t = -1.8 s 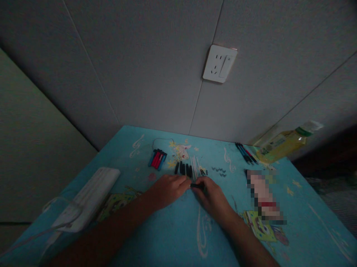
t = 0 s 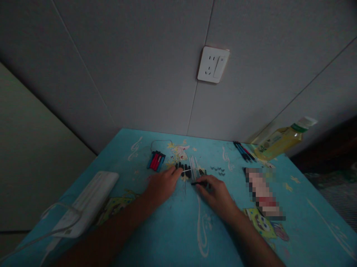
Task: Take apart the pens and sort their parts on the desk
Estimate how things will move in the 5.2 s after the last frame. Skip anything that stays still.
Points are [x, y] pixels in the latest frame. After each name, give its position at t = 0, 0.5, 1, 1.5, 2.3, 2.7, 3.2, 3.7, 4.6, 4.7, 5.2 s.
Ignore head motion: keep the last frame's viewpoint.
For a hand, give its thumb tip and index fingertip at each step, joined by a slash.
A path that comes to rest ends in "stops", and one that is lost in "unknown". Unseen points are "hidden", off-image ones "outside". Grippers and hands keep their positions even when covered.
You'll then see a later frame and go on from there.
black pen grip: [199, 183] [193, 197] [193, 197] [196, 221] hidden hidden hidden hidden hidden hidden [178, 169]
white pen refill: [186, 171] [191, 181] [190, 171] [207, 226] [183, 172] [182, 170] [183, 169] [184, 169] [189, 180] [190, 174] [199, 167]
left hand: [176, 176]/[181, 172] [181, 184]/[187, 180] [177, 177]/[181, 174] [195, 230]/[194, 216] [171, 172]/[173, 171] [170, 170]/[173, 169] [175, 177]/[174, 170] [174, 174]/[174, 171] [181, 179]/[181, 177] [178, 173]/[178, 172] [174, 174]/[173, 171]
right hand: [199, 186]/[197, 183] [202, 181]/[199, 179] [208, 176]/[207, 177] [209, 174]/[208, 174] [208, 175]/[206, 176] [208, 176]/[205, 176] [208, 176]/[205, 177] [207, 177]/[205, 178] [199, 184]/[195, 183] [205, 178]/[201, 177] [208, 175]/[209, 179]

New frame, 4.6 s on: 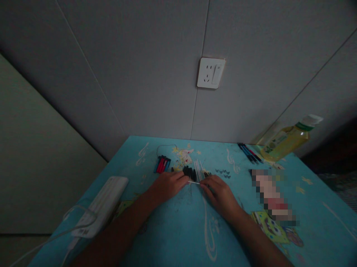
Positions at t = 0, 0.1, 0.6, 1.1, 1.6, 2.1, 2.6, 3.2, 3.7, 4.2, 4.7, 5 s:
white pen barrel: hidden hidden hidden hidden hidden [191, 182] [191, 186] [194, 183] [192, 180] [191, 179] [185, 174] [175, 170]
white pen refill: [194, 182] [195, 177] [204, 169] [201, 169] [200, 169] [200, 169] [200, 169] hidden hidden hidden hidden hidden
left hand: [186, 182]/[187, 180] [183, 177]/[183, 175] [179, 177]/[178, 175] [172, 177]/[174, 175] [178, 175]/[181, 173] [186, 182]/[190, 180] [192, 189]/[194, 179] [192, 180]/[188, 173] [187, 175]/[184, 170] [183, 173]/[183, 170] [177, 166]/[176, 164] [169, 160]/[170, 159]
right hand: [204, 186]/[200, 186] [210, 180]/[206, 180] [212, 178]/[214, 182] [208, 177]/[209, 181] [207, 179]/[208, 184] [201, 187]/[199, 182] [198, 190]/[196, 188] [199, 187]/[196, 186] [198, 188]/[195, 184] [200, 187]/[194, 184] [201, 185]/[196, 183] [202, 183]/[199, 181]

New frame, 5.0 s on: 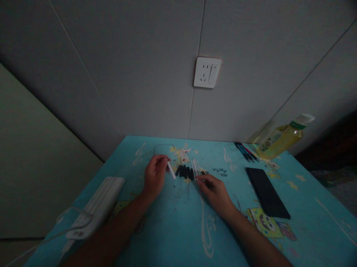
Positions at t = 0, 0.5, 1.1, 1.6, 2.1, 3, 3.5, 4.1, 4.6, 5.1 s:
white pen barrel: [171, 170] [172, 182] [173, 184] [151, 169] hidden hidden hidden [150, 166] stops
blue pen barrel: hidden hidden hidden hidden hidden hidden hidden [190, 161] [194, 183] [194, 185]
left hand: [165, 159]/[166, 158] [176, 168]/[175, 167] [178, 170]/[177, 168] [155, 154]/[154, 154] [154, 155]/[153, 158] [152, 158]/[151, 163] [153, 157]/[151, 162] [182, 181]/[191, 176] [190, 187]/[192, 181] [190, 190]/[192, 184]
right hand: [199, 182]/[196, 180] [196, 187]/[193, 184] [197, 187]/[193, 184] [204, 180]/[200, 179] [195, 158]/[193, 157] [195, 154]/[192, 150] [246, 156]/[247, 155] [206, 168]/[202, 166] [199, 180]/[199, 191] [197, 184]/[199, 192]

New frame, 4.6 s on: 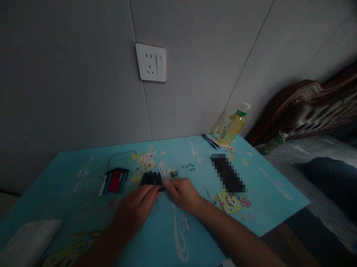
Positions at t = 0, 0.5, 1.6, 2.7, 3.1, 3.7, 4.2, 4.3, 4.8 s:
small gray pen tip: hidden hidden hidden [163, 186] [164, 183] [186, 168] [184, 168] [184, 168] hidden
right hand: [166, 184]/[168, 195] [163, 190]/[168, 196] [164, 192]/[159, 189] [166, 186]/[161, 186] [168, 185]/[164, 184] [189, 169]/[186, 169] [189, 172]/[185, 169] [189, 171]/[185, 169] [165, 192]/[160, 192]

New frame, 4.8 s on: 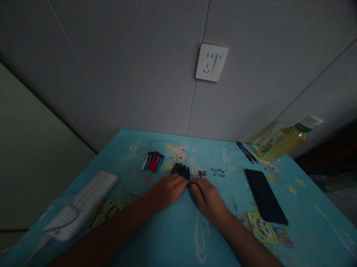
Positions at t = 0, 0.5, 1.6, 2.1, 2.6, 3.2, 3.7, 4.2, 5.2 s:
black pen grip: [191, 184] [193, 186] [194, 188] [195, 190] [203, 184] [212, 178] [210, 181] [210, 178] [213, 178]
white pen refill: hidden hidden hidden hidden hidden [190, 175] [193, 180] [190, 172] [201, 167]
left hand: [185, 188]/[190, 183] [186, 189]/[186, 187] [184, 189]/[187, 185] [184, 190]/[187, 187] [181, 187]/[191, 181] [177, 179]/[184, 174] [178, 183]/[186, 178] [175, 178]/[182, 172] [169, 170]/[176, 162]
right hand: [194, 187]/[189, 185] [194, 187]/[194, 189] [192, 192]/[191, 185] [192, 193]/[190, 187] [197, 185]/[193, 183] [209, 178]/[204, 175] [204, 179]/[202, 181] [208, 174]/[210, 178] [210, 177]/[210, 178]

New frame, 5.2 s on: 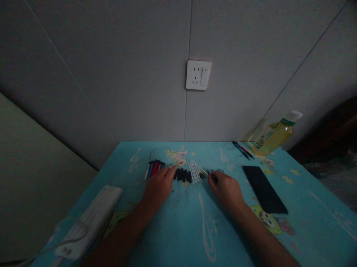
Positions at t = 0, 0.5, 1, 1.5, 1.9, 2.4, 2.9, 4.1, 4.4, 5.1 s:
blue pen barrel: hidden hidden [171, 181] [172, 179] [172, 180] [173, 181] [185, 185] [162, 169] [160, 170] hidden
black pen grip: [214, 179] [207, 182] [202, 184] hidden hidden hidden hidden hidden hidden hidden
left hand: [172, 176]/[177, 167] [178, 181]/[183, 173] [176, 177]/[179, 171] [178, 179]/[179, 177] [177, 179]/[176, 180] [173, 178]/[175, 169] [180, 188]/[186, 184] [158, 162]/[155, 158] [159, 161]/[158, 156] [165, 166]/[167, 164]
right hand: [210, 178]/[211, 179] [202, 178]/[205, 182] [195, 182]/[193, 180] [181, 183]/[177, 165] [180, 193]/[176, 173] [182, 197]/[174, 191] [184, 188]/[180, 179] [189, 182]/[186, 182] [193, 160]/[190, 157] [200, 165]/[197, 160]

